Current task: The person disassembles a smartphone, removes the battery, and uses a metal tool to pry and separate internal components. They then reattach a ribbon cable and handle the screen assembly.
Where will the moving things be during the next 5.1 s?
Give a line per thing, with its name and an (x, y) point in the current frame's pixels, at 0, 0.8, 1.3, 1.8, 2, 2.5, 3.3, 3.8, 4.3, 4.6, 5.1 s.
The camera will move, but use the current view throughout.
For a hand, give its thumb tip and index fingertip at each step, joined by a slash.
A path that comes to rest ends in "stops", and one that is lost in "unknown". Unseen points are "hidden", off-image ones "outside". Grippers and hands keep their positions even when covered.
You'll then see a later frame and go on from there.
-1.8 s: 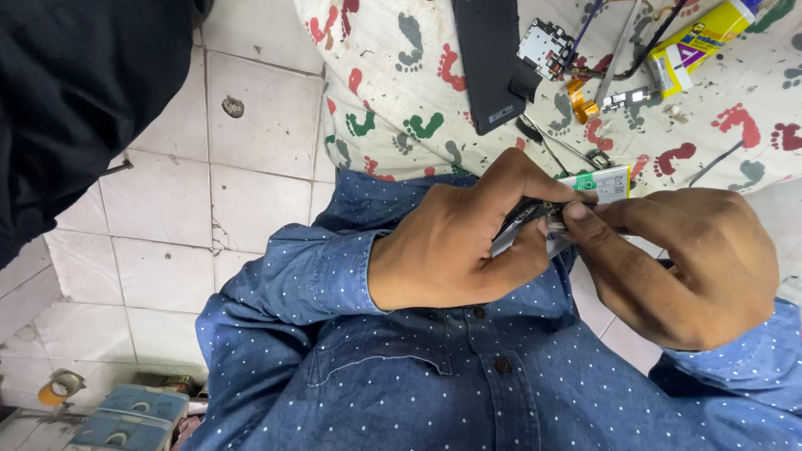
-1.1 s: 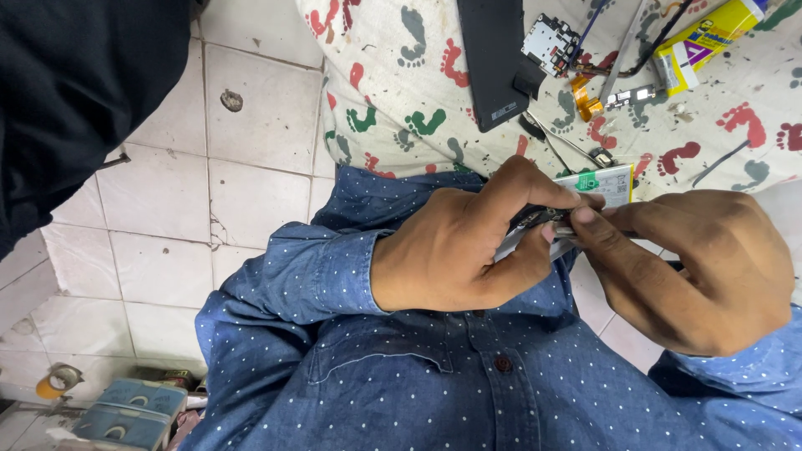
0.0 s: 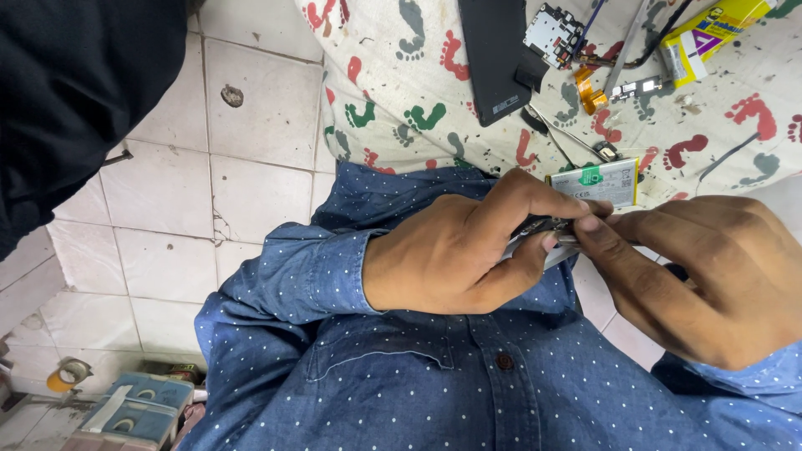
opened smartphone frame with screen: (534, 237) (546, 238) (548, 182) (562, 181) (562, 183) (541, 165) (557, 188) (551, 191) (554, 188) (554, 189) (548, 186)
flat silver metal tweezers: (633, 241) hidden hidden (584, 279) (590, 284) (606, 297) (594, 284) (587, 284) (627, 247) (626, 245) (667, 229)
left hand: (545, 248)/(558, 203) (534, 241)/(570, 193) (552, 208)/(590, 160) (533, 196)/(592, 156) (531, 192)/(595, 154) (555, 203)/(593, 160) (543, 194)/(585, 167) (563, 201)/(585, 168) (552, 195)/(578, 164) (545, 197)/(579, 167) (524, 188)/(579, 157)
right hand: (607, 252)/(588, 224) (593, 263)/(590, 237) (582, 230)/(596, 226) (569, 229)/(580, 221) (570, 226)/(582, 225) (580, 229)/(568, 218) (576, 223)/(571, 224) (566, 228)/(553, 228) (577, 234)/(566, 218) (575, 228)/(568, 210) (583, 224)/(571, 200)

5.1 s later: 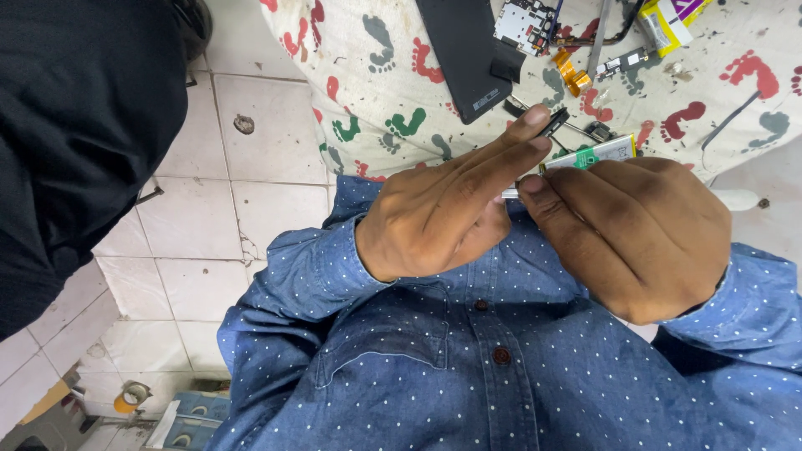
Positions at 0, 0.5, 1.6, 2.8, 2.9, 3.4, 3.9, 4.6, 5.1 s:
opened smartphone frame with screen: (504, 167) (502, 163) (493, 152) (498, 169) (498, 170) (495, 170) (496, 170) (498, 155) (498, 153)
flat silver metal tweezers: (633, 197) (616, 198) (561, 257) (580, 220) (580, 221) (578, 212) (579, 212) hidden hidden
left hand: (486, 172)/(524, 133) (484, 168)/(522, 129) (479, 164)/(519, 123) (481, 175)/(519, 139) (481, 173)/(519, 140) (482, 169)/(515, 137) (481, 168)/(520, 138) (472, 171)/(514, 118) (466, 190)/(511, 126)
right hand: (552, 202)/(528, 179) (532, 185)/(527, 174) (532, 188)/(529, 189) (525, 196)/(523, 194) (524, 191)/(522, 192) (526, 190)/(521, 181) (525, 189)/(524, 184) (504, 169)/(520, 165) (514, 195)/(522, 190)

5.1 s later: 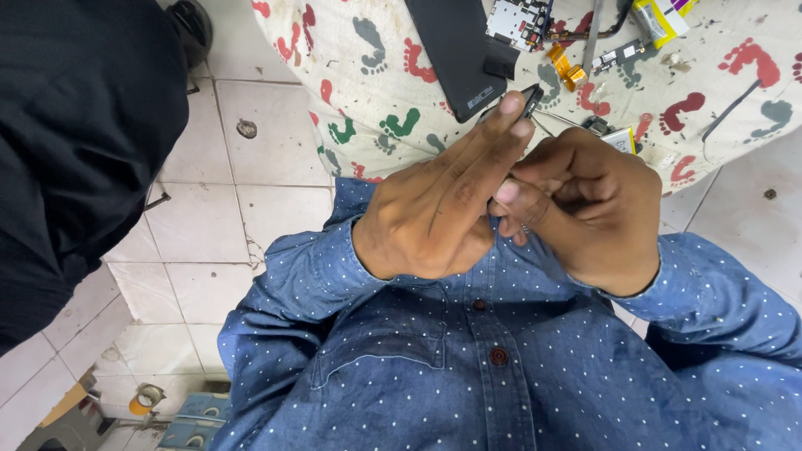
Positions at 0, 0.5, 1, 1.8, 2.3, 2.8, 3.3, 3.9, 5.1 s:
opened smartphone frame with screen: (489, 150) (486, 143) (489, 160) (449, 105) (507, 65) (445, 73) (489, 223) (483, 239) (483, 245)
flat silver metal tweezers: hidden (544, 266) (542, 251) (556, 208) (562, 190) (585, 198) (618, 210) (583, 229) (584, 215)
left hand: (460, 188)/(500, 122) (473, 174)/(505, 125) (486, 170)/(502, 138) (408, 81)/(411, 29) (517, 160)/(549, 134) (389, 78)/(379, 17) (472, 177)/(492, 123) (482, 202)/(506, 143) (486, 214)/(515, 142)
right hand: (509, 192)/(517, 187) (515, 182)/(497, 181) (514, 193)/(501, 194) (523, 166)/(534, 140) (561, 132)/(585, 118) (491, 145)/(499, 142) (568, 167)/(580, 154) (530, 203)/(530, 179) (519, 195)/(536, 164)

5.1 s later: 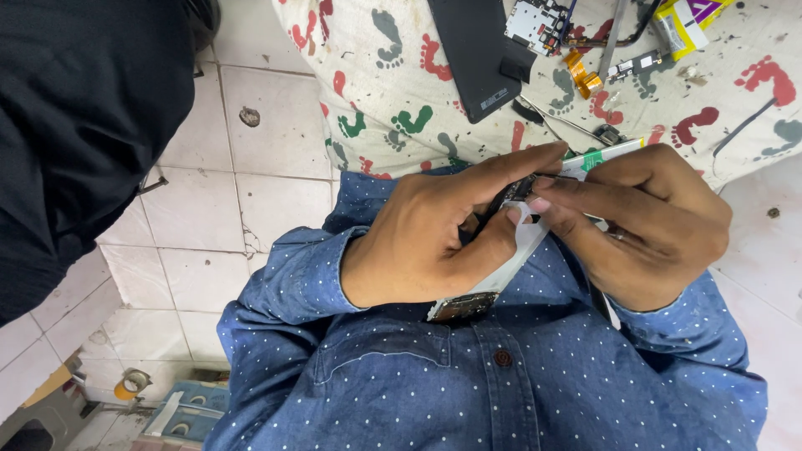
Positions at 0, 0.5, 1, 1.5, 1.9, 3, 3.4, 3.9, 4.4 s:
opened smartphone frame with screen: (501, 251) (503, 249) (512, 248) (509, 251) (504, 235) (483, 249) (485, 248) (485, 252) (504, 250)
flat silver metal tweezers: (604, 227) (584, 242) (644, 201) (646, 205) (629, 196) (634, 196) (634, 197) (646, 200) (606, 213)
left hand: (505, 220)/(542, 149) (507, 217)/(544, 148) (510, 235)/(558, 155) (530, 220)/(561, 161) (496, 165)/(545, 168) (491, 184)/(537, 187) (496, 182)/(535, 184) (504, 182)/(538, 183) (515, 212)/(547, 172)
right hand: (538, 202)/(559, 173) (547, 196)/(551, 188) (560, 198)/(593, 171) (572, 194)/(601, 173) (585, 196)/(621, 162) (557, 213)/(547, 196) (560, 215)/(547, 194) (563, 220)/(545, 193) (555, 217)/(545, 193)

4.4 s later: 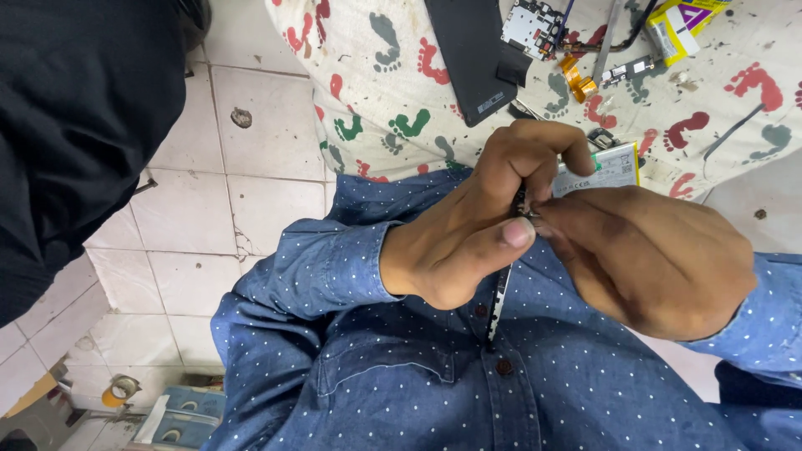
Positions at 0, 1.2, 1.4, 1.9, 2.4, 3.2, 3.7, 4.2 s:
opened smartphone frame with screen: (508, 261) (514, 250) (509, 244) (495, 247) (491, 249) (489, 243) (490, 247) (494, 252)
flat silver metal tweezers: (608, 223) (586, 282) (576, 250) hidden hidden (607, 187) (601, 216) (589, 205)
left hand: (520, 223)/(549, 183) (499, 201)/(606, 155) (485, 172)/(589, 148) (485, 162)/(567, 141) (489, 167)/(563, 139) (487, 145)/(577, 118) (492, 158)/(570, 137) (507, 167)/(580, 134)
right hand: (557, 226)/(548, 203) (569, 245)/(547, 230) (570, 231)/(568, 217) (560, 209)/(553, 187) (562, 195)/(551, 174) (594, 198)/(596, 163) (574, 217)/(572, 190) (568, 219)/(569, 189)

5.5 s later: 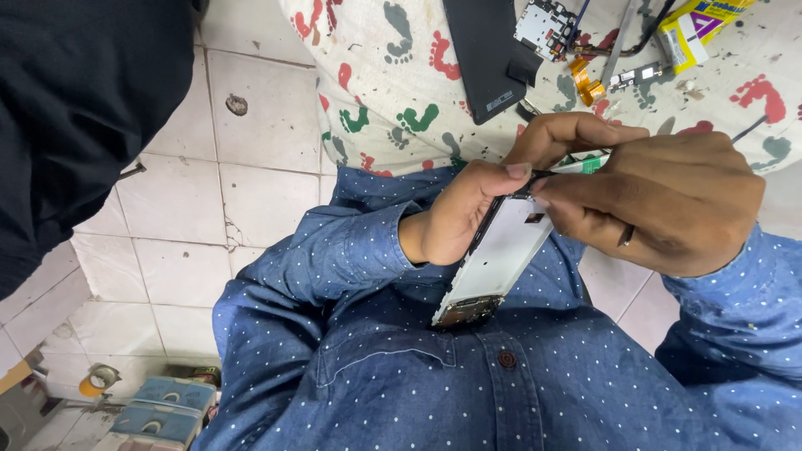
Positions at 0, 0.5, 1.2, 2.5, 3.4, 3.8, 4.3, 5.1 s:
opened smartphone frame with screen: (497, 252) (506, 256) (500, 251) (499, 255) (504, 262) (527, 240) (508, 254) (496, 265)
flat silver metal tweezers: (624, 234) (652, 185) (648, 214) (661, 197) (660, 206) (605, 213) (553, 221) (686, 134)
left hand: (521, 171)/(598, 150) (534, 186)/(593, 145) (502, 204)/(525, 184) (518, 176)/(546, 195) (519, 219)/(569, 170) (527, 253)/(570, 185) (500, 228)/(576, 181) (495, 206)/(578, 157)
right hand: (547, 194)/(553, 180) (563, 196)/(588, 168) (570, 214)/(632, 189) (577, 214)/(570, 203) (572, 217)/(560, 196) (563, 236)/(579, 222) (572, 238)/(565, 229) (578, 222)/(570, 214)

